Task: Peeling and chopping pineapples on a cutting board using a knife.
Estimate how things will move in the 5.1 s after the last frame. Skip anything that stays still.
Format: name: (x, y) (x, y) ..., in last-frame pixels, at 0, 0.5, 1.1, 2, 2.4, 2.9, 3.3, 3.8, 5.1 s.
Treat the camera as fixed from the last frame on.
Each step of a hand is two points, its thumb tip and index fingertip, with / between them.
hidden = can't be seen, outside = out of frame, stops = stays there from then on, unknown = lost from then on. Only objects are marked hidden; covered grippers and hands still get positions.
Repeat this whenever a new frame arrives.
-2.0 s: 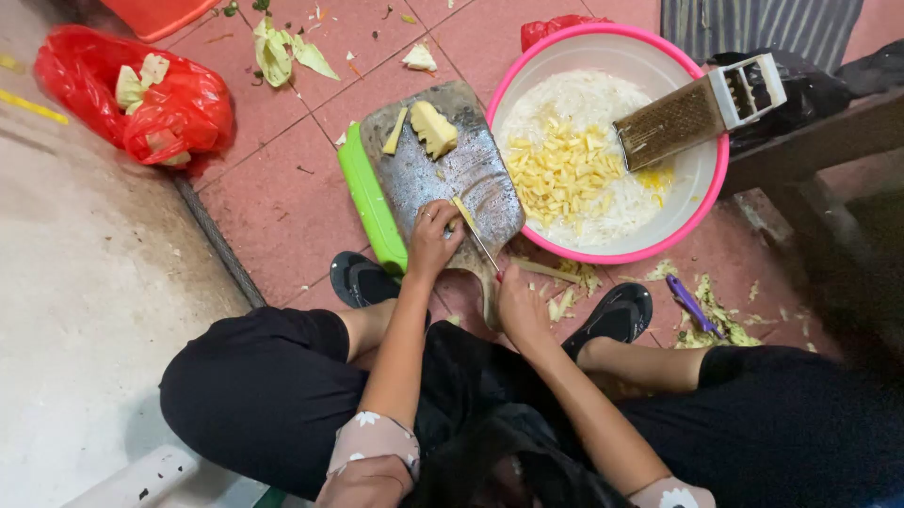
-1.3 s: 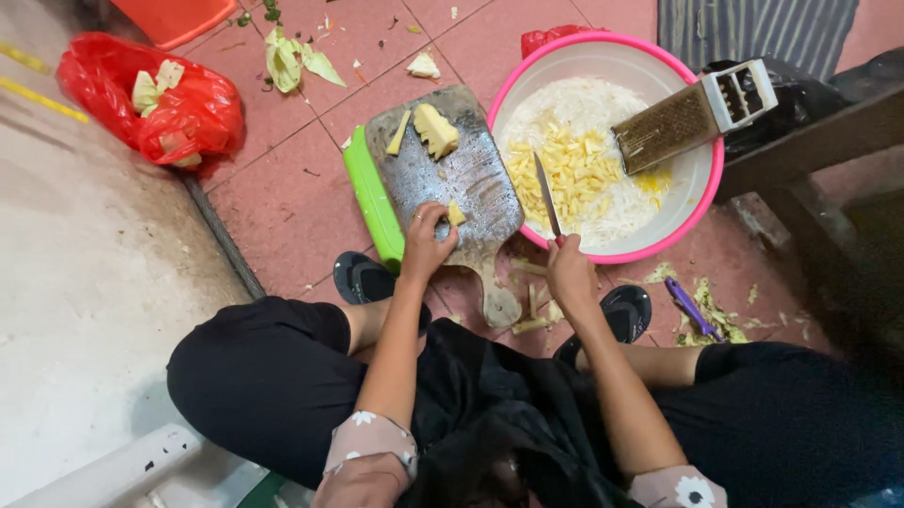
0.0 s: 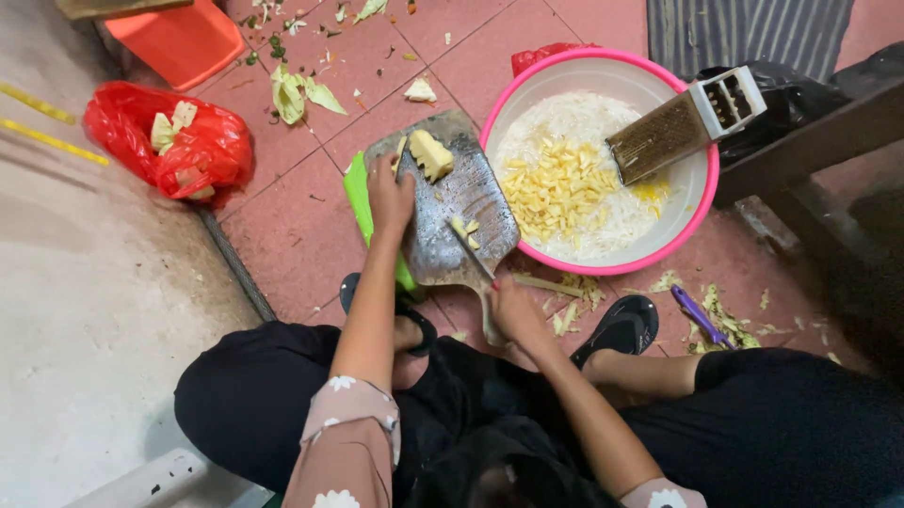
red-handled knife: (476, 260) (533, 221) (486, 229) (465, 202) (462, 198) (456, 201) (452, 201) (462, 231) (469, 244)
large peeled pineapple chunk: (431, 155) (444, 180) (447, 193) (448, 200) (446, 199) (446, 203) (445, 205) (453, 220) (450, 225)
pineapple core strip: (398, 151) (396, 162) (394, 176) stops
left hand: (408, 175)/(397, 155) (434, 190)/(433, 167) (450, 206)/(442, 181) (458, 213)/(451, 185) (457, 208)/(450, 189) (455, 212)/(451, 196) (448, 213)/(447, 199) (452, 223)/(448, 208) (457, 195)/(449, 190)
right hand: (492, 292)/(501, 290) (526, 253)/(536, 262) (492, 258)/(505, 262) (476, 234)/(489, 240) (476, 234)/(488, 240) (472, 234)/(486, 235) (464, 232)/(478, 232) (471, 242)/(478, 246) (471, 262)/(486, 263)

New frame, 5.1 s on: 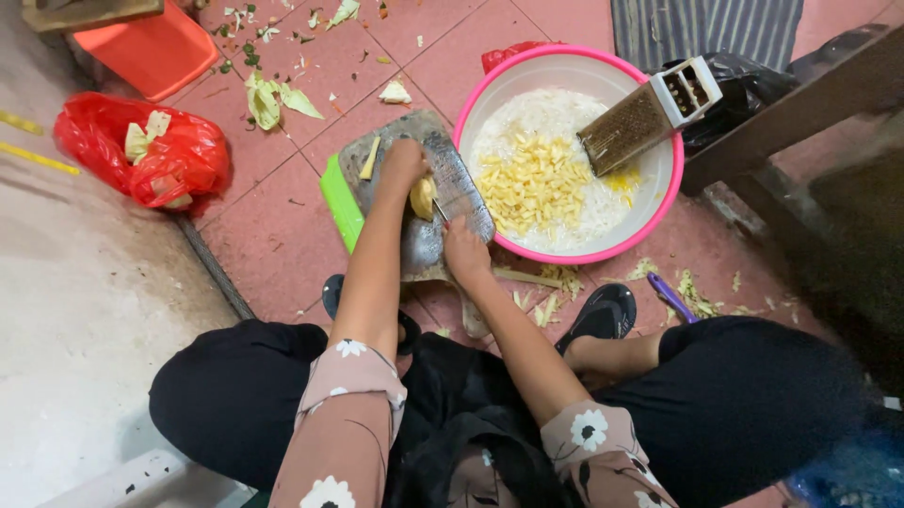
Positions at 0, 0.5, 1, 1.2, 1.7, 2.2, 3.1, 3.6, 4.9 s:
red-handled knife: (441, 214) (442, 212) (448, 214) (451, 230) (451, 235) (461, 249) (464, 252) (477, 229) (460, 234)
pineapple core strip: hidden hidden (427, 168) (427, 168) (427, 168) (436, 199) (396, 163) (368, 137) (368, 137)
left hand: (429, 170)/(422, 165) (443, 150)/(428, 153) (422, 205)/(416, 179) (424, 208)/(418, 182) (432, 185)/(422, 158) (441, 163)/(432, 163) (370, 130)/(375, 115) (440, 197)/(427, 197) (438, 218)/(423, 195)
right hand: (442, 232)/(458, 232) (448, 231)/(464, 226) (455, 242)/(471, 247) (461, 261)/(475, 264) (464, 265)/(477, 265) (477, 284)/(492, 288) (481, 279)/(495, 288) (480, 260)/(487, 253) (468, 258)/(481, 265)

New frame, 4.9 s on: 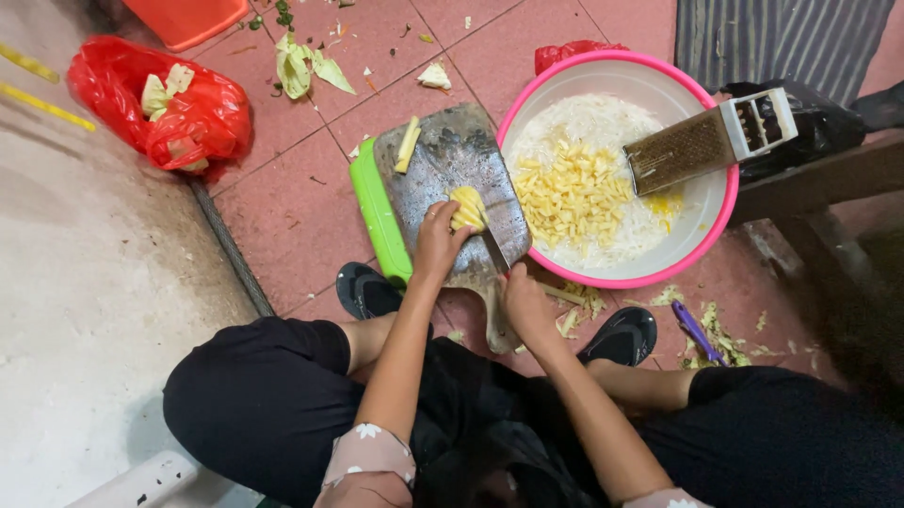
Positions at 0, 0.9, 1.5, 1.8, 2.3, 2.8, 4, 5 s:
red-handled knife: (494, 251) (482, 219) (486, 224) (485, 231) (483, 229) (483, 230) (501, 269) (491, 251)
left hand: (472, 231)/(458, 205) (473, 229)/(460, 203) (479, 234)/(463, 204) (474, 232)/(467, 213) (465, 221)/(462, 208) (462, 214)/(454, 204) (476, 226)/(461, 206) (466, 218)/(461, 211)
right hand: (501, 278)/(513, 284) (490, 252)/(501, 255) (490, 251)/(503, 257) (491, 264)/(504, 263) (489, 265)/(505, 269) (492, 267)/(504, 274) (510, 301)/(522, 304) (502, 288)/(515, 295)

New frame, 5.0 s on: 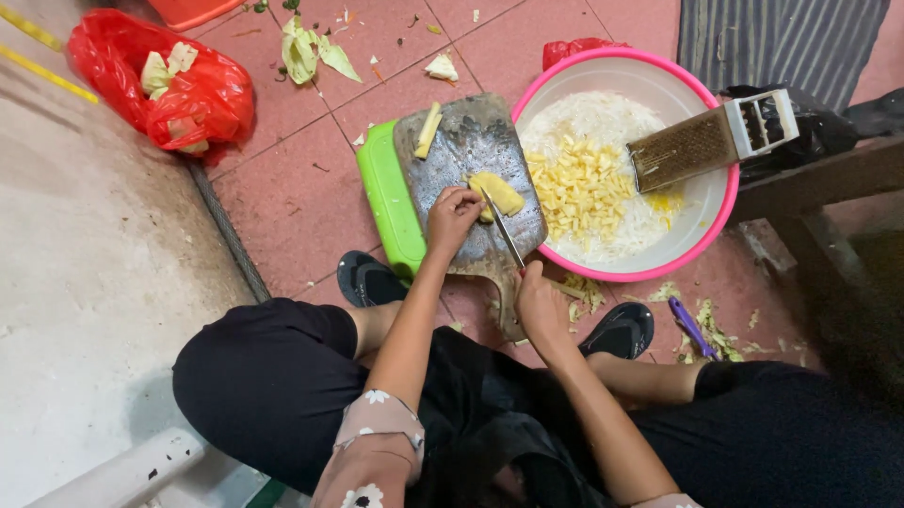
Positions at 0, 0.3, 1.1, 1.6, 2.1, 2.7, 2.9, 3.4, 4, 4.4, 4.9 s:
red-handled knife: (507, 238) (504, 232) (494, 224) (502, 248) (504, 254) (551, 226) (547, 214) (562, 198) (511, 264) (533, 245) (503, 245)
worn wooden cutting board: (469, 188) (469, 188) (469, 188) (469, 188) (469, 188) (473, 213) (466, 204) (448, 191) stops
green plastic box: (393, 196) (393, 196) (393, 196) (393, 196) (393, 196) (393, 204) (393, 205) (385, 220) stops
large peeled pineapple chunk: (494, 195) (495, 195) (494, 194) (495, 198) (495, 196) (493, 209) (493, 209) (469, 198) (465, 208) stops
left hand: (482, 206)/(478, 199) (483, 206)/(479, 198) (484, 217)/(477, 196) (485, 219)/(475, 197) (481, 220)/(472, 196) (400, 210)/(366, 198) (408, 219)/(377, 201) (468, 196)/(495, 185) (469, 229)/(452, 188) (470, 220)/(457, 187) (476, 227)/(460, 187)
right hand: (517, 275)/(529, 283) (514, 273)/(526, 279) (498, 249)/(512, 254) (509, 276)/(519, 278) (512, 286)/(523, 289) (534, 250)/(541, 250) (528, 239)/(538, 230) (544, 224)/(550, 216) (514, 299)/(524, 295) (534, 280)/(542, 280) (507, 282)/(514, 281)

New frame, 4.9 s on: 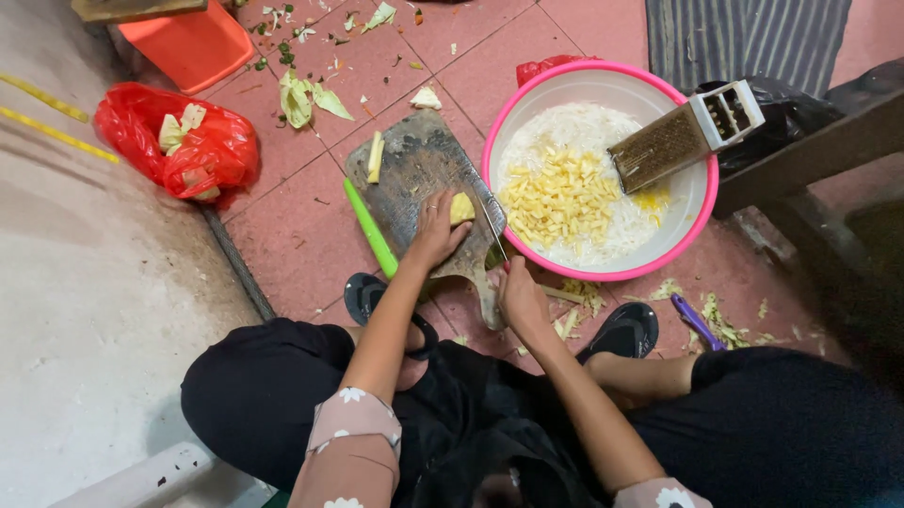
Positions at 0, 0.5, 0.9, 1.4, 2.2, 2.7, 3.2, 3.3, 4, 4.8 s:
red-handled knife: (497, 240) (493, 241) (485, 223) (517, 245) (486, 225) (491, 233) (502, 245) (499, 242) (501, 248) (488, 226)
right hand: (503, 274)/(510, 273) (502, 282)/(510, 279) (491, 254)/(504, 252) (516, 271)/(526, 274) (493, 256)/(503, 256) (497, 260)/(510, 262) (513, 286)/(524, 289) (510, 284)/(522, 285) (509, 278)/(522, 281) (495, 260)/(507, 264)

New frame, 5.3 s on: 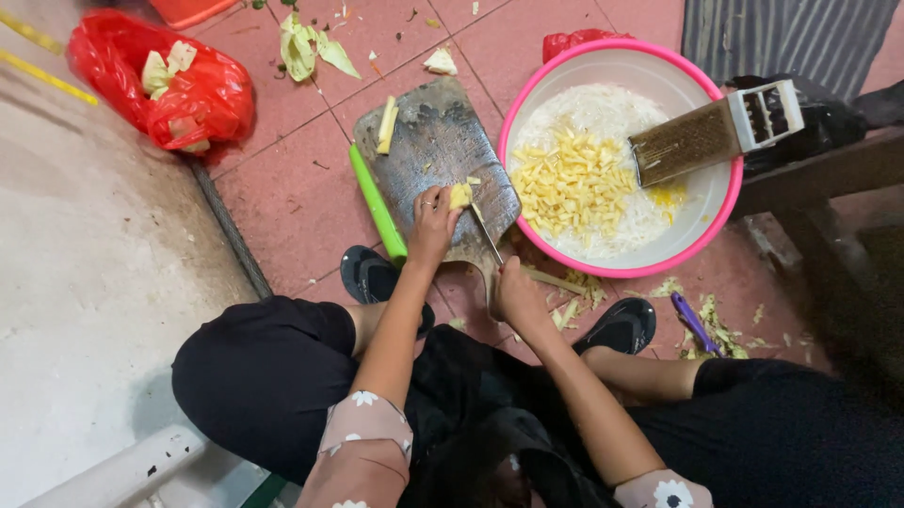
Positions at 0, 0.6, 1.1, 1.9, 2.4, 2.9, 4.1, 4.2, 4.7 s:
red-handled knife: (489, 240) (487, 236) (471, 214) (484, 243) (468, 218) (486, 237) (476, 234) (472, 226) (498, 241)
left hand: (463, 211)/(450, 187) (461, 211)/(455, 195) (460, 210)/(454, 200) (458, 213)/(457, 205) (456, 213)/(458, 203) (457, 212)/(456, 205) (455, 210)/(455, 198) stops
right hand: (497, 274)/(508, 277) (497, 275)/(508, 279) (482, 250)/(491, 251) (494, 281)/(506, 284) (478, 253)/(489, 252) (494, 274)/(508, 276) (485, 269)/(497, 271) (481, 261)/(494, 262) (503, 276)/(516, 278)

